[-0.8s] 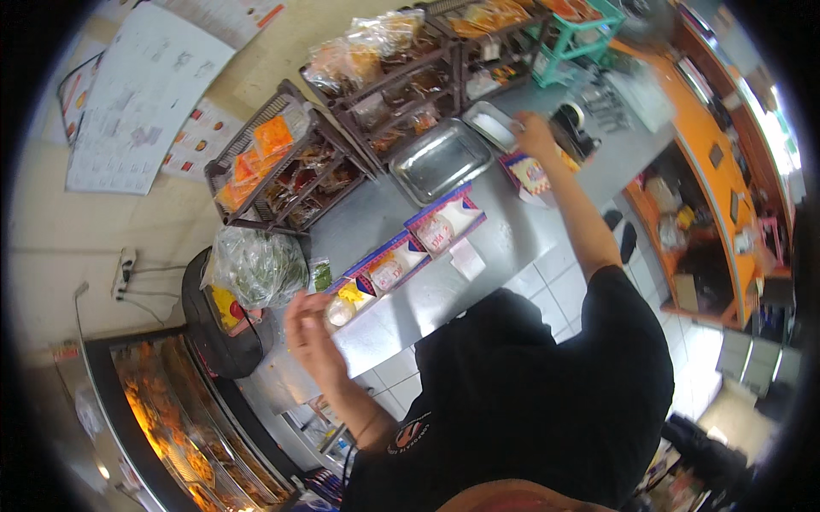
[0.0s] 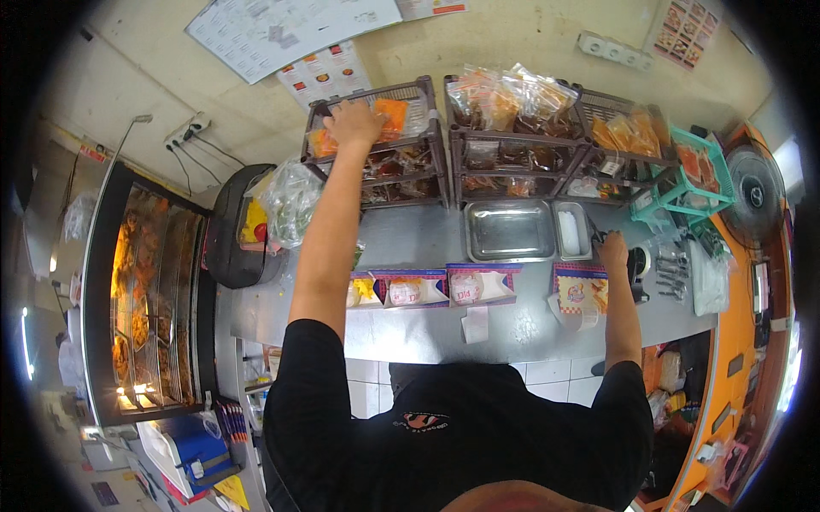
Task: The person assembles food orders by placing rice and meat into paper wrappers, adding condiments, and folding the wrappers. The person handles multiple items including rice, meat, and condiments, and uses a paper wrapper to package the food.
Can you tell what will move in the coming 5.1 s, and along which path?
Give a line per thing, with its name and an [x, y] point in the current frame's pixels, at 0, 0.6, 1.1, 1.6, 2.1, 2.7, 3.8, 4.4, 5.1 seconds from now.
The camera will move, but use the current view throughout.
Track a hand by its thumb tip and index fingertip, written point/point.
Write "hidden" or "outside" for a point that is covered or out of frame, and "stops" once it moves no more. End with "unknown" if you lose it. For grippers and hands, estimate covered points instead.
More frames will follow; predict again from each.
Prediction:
orange sauce packet: [359, 120] [361, 94] [409, 357] [359, 306] [350, 293] hidden hidden hidden hidden
left hand: [378, 112]/[364, 107] [345, 97]/[349, 94] [422, 365]/[412, 350] [340, 296]/[340, 285] [343, 273]/[343, 271] [334, 290]/[333, 281] [456, 346]/[460, 338] [465, 313]/[468, 304] [465, 302]/[463, 298]
right hand: [600, 242]/[609, 238] [606, 245]/[614, 240] [420, 360]/[417, 345] [373, 310]/[377, 299] [369, 299]/[369, 295] [369, 277]/[367, 267] [482, 356]/[490, 338] [481, 354]/[484, 332] [483, 351]/[480, 322]

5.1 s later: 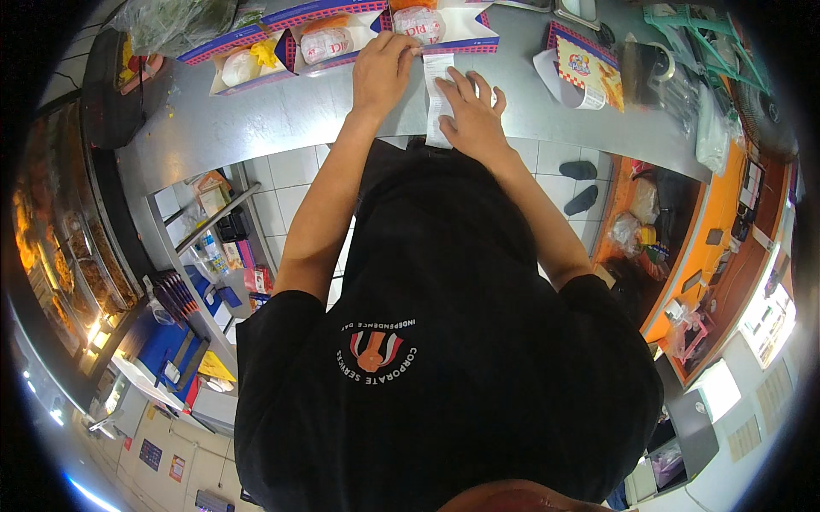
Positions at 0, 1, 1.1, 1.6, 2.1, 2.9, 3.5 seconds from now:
white paper receipt: [438, 95] [439, 81] [436, 80] [418, 90] [426, 94] [421, 104] [411, 104]
left hand: [414, 50]/[412, 45] [414, 50]/[413, 46] [414, 51]/[413, 46] [413, 62]/[415, 55] [420, 116]/[407, 71] [423, 126]/[408, 75] [404, 120]/[391, 63]
right hand: [445, 118]/[438, 79] [428, 118]/[435, 78] [418, 112]/[426, 71] [405, 117]/[417, 79] [429, 139]/[430, 112] [426, 122]/[423, 103] [442, 114]/[445, 95]

